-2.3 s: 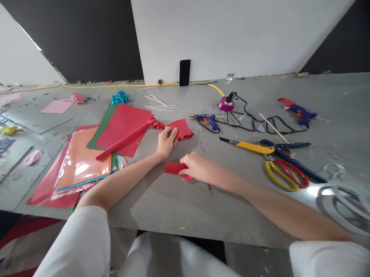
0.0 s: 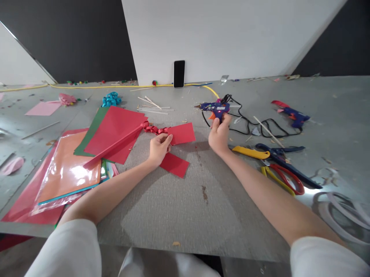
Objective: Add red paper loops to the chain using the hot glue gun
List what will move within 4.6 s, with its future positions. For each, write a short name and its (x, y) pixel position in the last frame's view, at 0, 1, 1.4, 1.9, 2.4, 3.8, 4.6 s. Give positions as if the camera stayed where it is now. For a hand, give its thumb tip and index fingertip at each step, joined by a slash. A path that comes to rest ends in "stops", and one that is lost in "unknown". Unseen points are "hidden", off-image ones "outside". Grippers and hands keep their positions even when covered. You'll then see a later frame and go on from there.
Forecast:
blue hot glue gun with orange trigger: (216, 109) (195, 122) (193, 123) (192, 124) (192, 124) (195, 120) (198, 119)
right hand: (217, 119)/(216, 111) (192, 131)/(199, 128) (193, 131)/(197, 126) (193, 132)/(196, 126) (193, 131)/(196, 125) (198, 129)/(198, 124) (201, 127)/(201, 122)

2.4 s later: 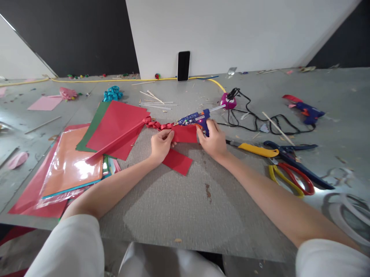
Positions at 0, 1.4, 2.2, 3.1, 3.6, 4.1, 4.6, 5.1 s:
red paper piece: (185, 134) (181, 130) (179, 129) (177, 128) (177, 127) (182, 128) (189, 133) (191, 133)
blue hot glue gun with orange trigger: (196, 119) (199, 116) (202, 114) (206, 112) (208, 112) (208, 118) stops
left hand: (175, 131)/(175, 134) (172, 128)/(171, 135) (170, 127)/(168, 134) (168, 126)/(167, 133) (167, 126)/(166, 133) (172, 127)/(171, 134) (177, 131)/(176, 133) (180, 132)/(179, 138)
right hand: (197, 127)/(200, 121) (202, 125)/(203, 119) (206, 123)/(206, 118) (209, 121)/(209, 117) (211, 120)/(211, 117) (205, 122)/(215, 117) (180, 145)/(186, 130) (184, 142)/(188, 131)

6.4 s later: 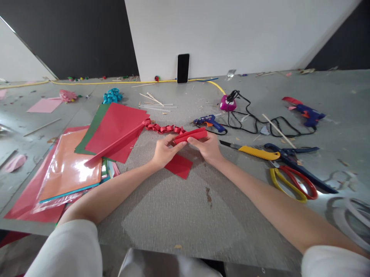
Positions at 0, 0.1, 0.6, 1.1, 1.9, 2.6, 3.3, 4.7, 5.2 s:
left hand: (186, 142)/(184, 140) (186, 142)/(184, 140) (185, 142)/(183, 143) (184, 141)/(182, 144) (183, 139)/(182, 142) (184, 138)/(182, 145) (183, 137)/(184, 145) (185, 139)/(185, 144) (186, 139)/(185, 147)
right hand: (187, 138)/(189, 138) (187, 138)/(188, 139) (187, 138)/(188, 138) (187, 137)/(187, 138) (194, 130)/(194, 141) (195, 130)/(195, 140) (196, 129)/(198, 141) (195, 127)/(194, 138) (191, 132)/(193, 143)

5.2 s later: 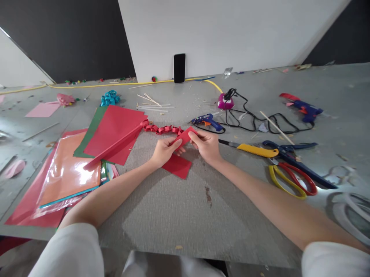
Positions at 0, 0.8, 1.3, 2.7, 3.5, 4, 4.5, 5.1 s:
left hand: (184, 139)/(184, 147) (182, 138)/(183, 142) (182, 140)/(180, 140) (183, 140)/(182, 143) (183, 142)/(183, 143) (183, 142)/(181, 150) (183, 141)/(184, 144) (183, 141)/(184, 146)

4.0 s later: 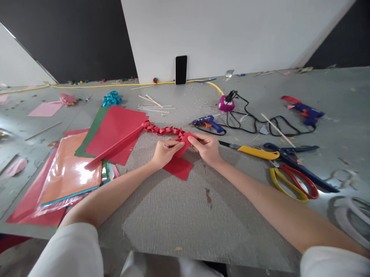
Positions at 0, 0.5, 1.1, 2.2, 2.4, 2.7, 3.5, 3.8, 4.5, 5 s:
red paper piece: (184, 142) (186, 140) (189, 139) (190, 135) (189, 134) (185, 131) (182, 129) (182, 129) (180, 130) (181, 134)
blue hot glue gun with orange trigger: (207, 122) (207, 122) (207, 122) (207, 122) (207, 122) (207, 122) (212, 113) (221, 111) (202, 121) (193, 126)
left hand: (184, 143)/(182, 151) (184, 142)/(185, 145) (184, 142)/(185, 147) (187, 144)/(183, 152) (186, 143)/(183, 150) (177, 135)/(177, 143) (175, 133)/(173, 142) (175, 133)/(173, 143) (173, 134)/(175, 140) (173, 136)/(176, 140)
right hand: (189, 137)/(193, 147) (191, 134)/(193, 144) (185, 137)/(193, 148) (189, 133)/(191, 144) (198, 127)/(196, 138) (202, 124)/(198, 135) (209, 120)/(215, 119) (215, 117)/(218, 117) (195, 130)/(201, 132) (190, 134)/(195, 134)

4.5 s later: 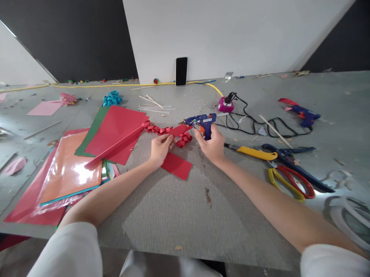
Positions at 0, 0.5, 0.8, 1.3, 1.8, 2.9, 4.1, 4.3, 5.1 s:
red paper piece: (180, 130) (181, 135) (180, 135) (180, 135) (179, 134) (177, 130) (176, 128) (175, 128) (173, 126)
blue hot glue gun with orange trigger: (202, 122) (193, 126) (192, 126) (193, 126) (194, 125) (201, 121) (207, 118) stops
right hand: (195, 130)/(201, 132) (190, 135)/(195, 134) (192, 135)/(194, 133) (193, 135)/(194, 133) (194, 134)/(196, 133) (202, 130)/(203, 129) (206, 127)/(207, 126) stops

